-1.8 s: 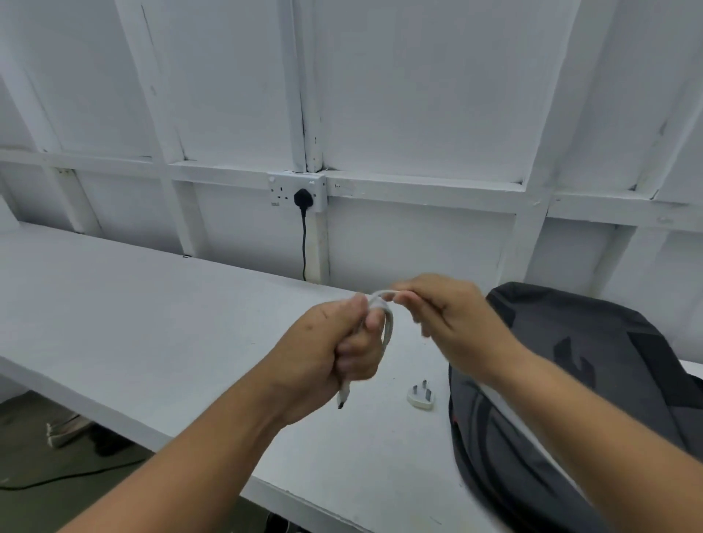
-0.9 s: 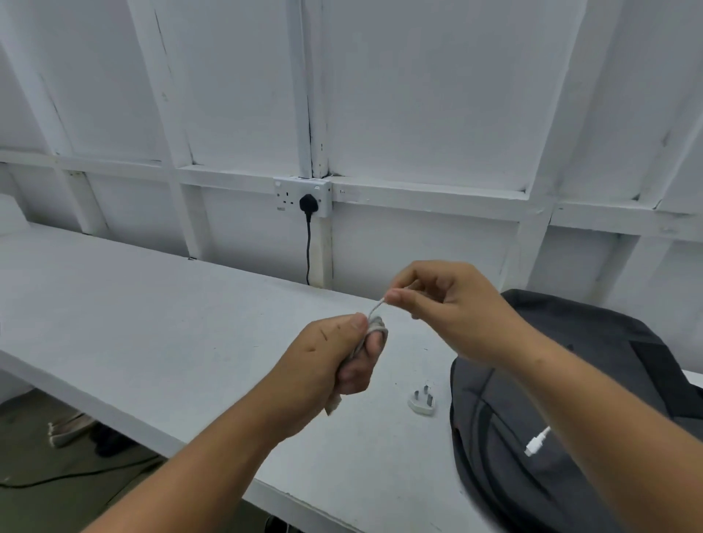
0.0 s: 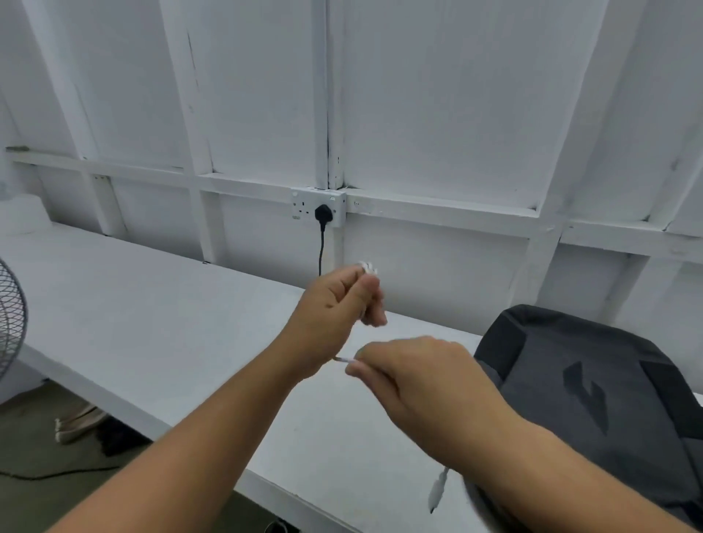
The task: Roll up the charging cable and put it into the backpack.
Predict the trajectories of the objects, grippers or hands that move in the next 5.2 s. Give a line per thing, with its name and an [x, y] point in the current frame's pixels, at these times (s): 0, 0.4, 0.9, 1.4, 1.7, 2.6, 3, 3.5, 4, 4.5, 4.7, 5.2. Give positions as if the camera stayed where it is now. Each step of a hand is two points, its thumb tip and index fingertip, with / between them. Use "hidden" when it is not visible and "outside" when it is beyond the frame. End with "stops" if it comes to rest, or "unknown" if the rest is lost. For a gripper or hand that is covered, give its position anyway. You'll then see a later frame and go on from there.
white charging cable: [368, 273] [373, 316] [363, 294] [382, 309] [380, 325] [404, 354] [400, 336] [396, 350] [398, 342] [396, 348] stops
left hand: [369, 273]/[377, 306] [366, 278]/[379, 317] [343, 251]/[356, 281] [376, 297]/[382, 344] [365, 302]/[378, 348] [398, 308]/[407, 360] [397, 303]/[401, 324] [372, 298]/[379, 317] [388, 311]/[400, 320] [384, 314]/[400, 328] [387, 316]/[399, 324] [380, 318]/[393, 326]
right hand: [346, 359]/[370, 378] [395, 325]/[386, 348] [370, 367]/[356, 382] [362, 386]/[391, 410] [372, 381]/[390, 402] [406, 346]/[385, 342] [403, 334]/[387, 327] [390, 326]/[371, 329] [398, 321]/[392, 319] [422, 344]/[395, 330] [434, 328]/[417, 321] [383, 324]/[382, 347]

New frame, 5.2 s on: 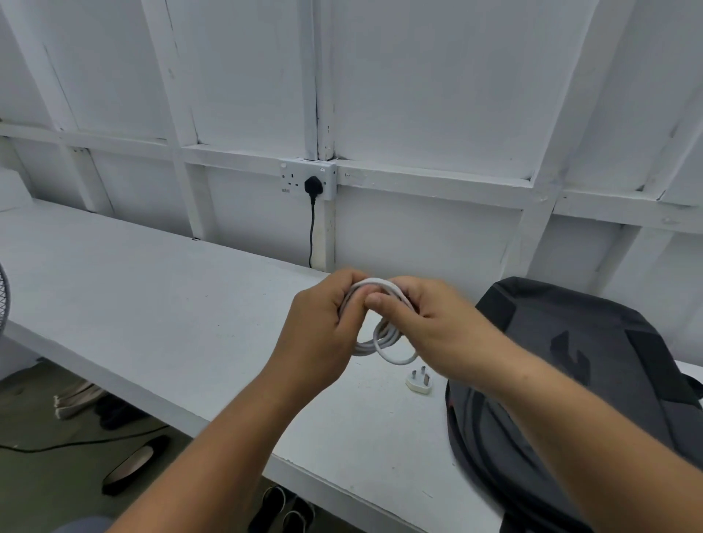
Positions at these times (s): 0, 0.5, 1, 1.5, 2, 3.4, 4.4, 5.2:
white charging cable: [379, 320] [384, 311] [383, 307] [394, 307] [397, 308] [406, 312] [407, 328] [402, 338]
left hand: [367, 287]/[380, 294] [358, 271]/[383, 296] [374, 267]/[389, 289] [367, 276]/[377, 295] [353, 303]/[363, 298] [403, 315]/[397, 318] [394, 309]/[399, 316] [381, 316]/[398, 318]
right hand: [370, 292]/[369, 315] [432, 265]/[375, 291] [398, 260]/[384, 288] [411, 264]/[402, 290] [418, 262]/[405, 290] [436, 271]/[418, 291] [408, 305]/[410, 305] [403, 319]/[405, 317]

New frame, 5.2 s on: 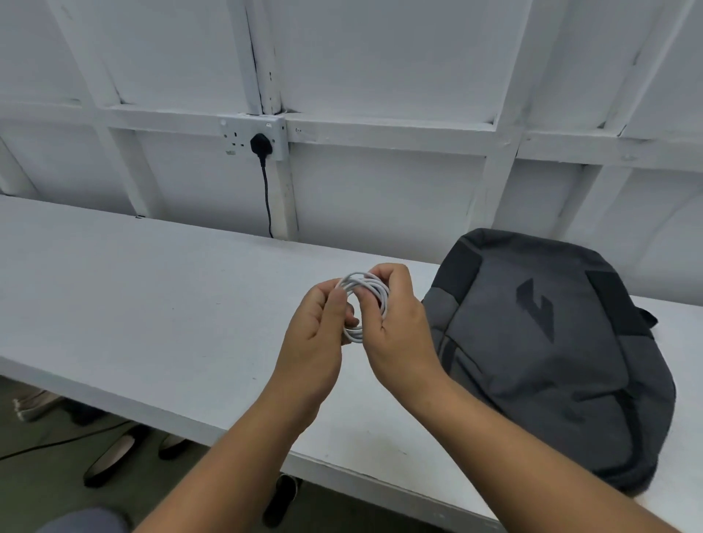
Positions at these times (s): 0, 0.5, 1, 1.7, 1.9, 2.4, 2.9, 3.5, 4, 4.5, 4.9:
white charging cable: [362, 304] [335, 330] [329, 347] [349, 358] [350, 365] [357, 364] [358, 367] [497, 419] [550, 355] hidden hidden
white charger plug: [385, 344] [385, 344] [381, 339] [337, 337] [341, 346] [350, 346] [339, 352] [528, 410] [593, 343] hidden hidden
dark gray backpack: [545, 349] [545, 349] [545, 349] [545, 349] [545, 349] [545, 349] [545, 349] [539, 353] [580, 353] [572, 353] [540, 358]
left hand: [337, 283]/[358, 283] [311, 313]/[330, 316] [307, 331]/[324, 338] [330, 327]/[349, 332] [331, 334]/[352, 340] [341, 326]/[355, 325] [336, 336]/[352, 341] [473, 368]/[489, 381] [547, 324]/[529, 332] [521, 370]/[504, 351] [460, 425]/[468, 419]
right hand: [362, 283]/[365, 282] [406, 309]/[402, 312] [388, 348]/[378, 338] [351, 357]/[357, 337] [353, 365]/[350, 341] [358, 361]/[355, 338] [442, 398]/[451, 358] [595, 306]/[599, 336] [626, 220]/[657, 263] [611, 368]/[596, 372] [555, 480]/[541, 449]

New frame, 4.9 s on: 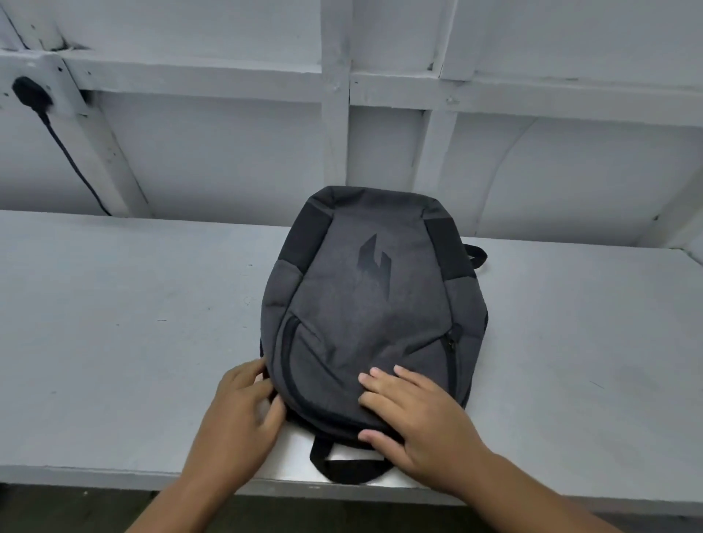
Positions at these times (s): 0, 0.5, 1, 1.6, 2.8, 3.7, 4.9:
dark gray backpack: [372, 313] [380, 312] [378, 315] [375, 317] [375, 303] [370, 310] [366, 364]
left hand: [285, 396]/[296, 388] [263, 279]/[268, 259] [271, 277]/[278, 284] [262, 279]/[267, 286] [207, 322]/[210, 329] [329, 386]/[316, 415] [277, 356]/[271, 354]
right hand: [361, 433]/[361, 403] [418, 255]/[377, 237] [435, 267]/[344, 238] [419, 278]/[405, 241] [473, 335]/[449, 284] [408, 373]/[422, 318] [416, 330]/[448, 304]

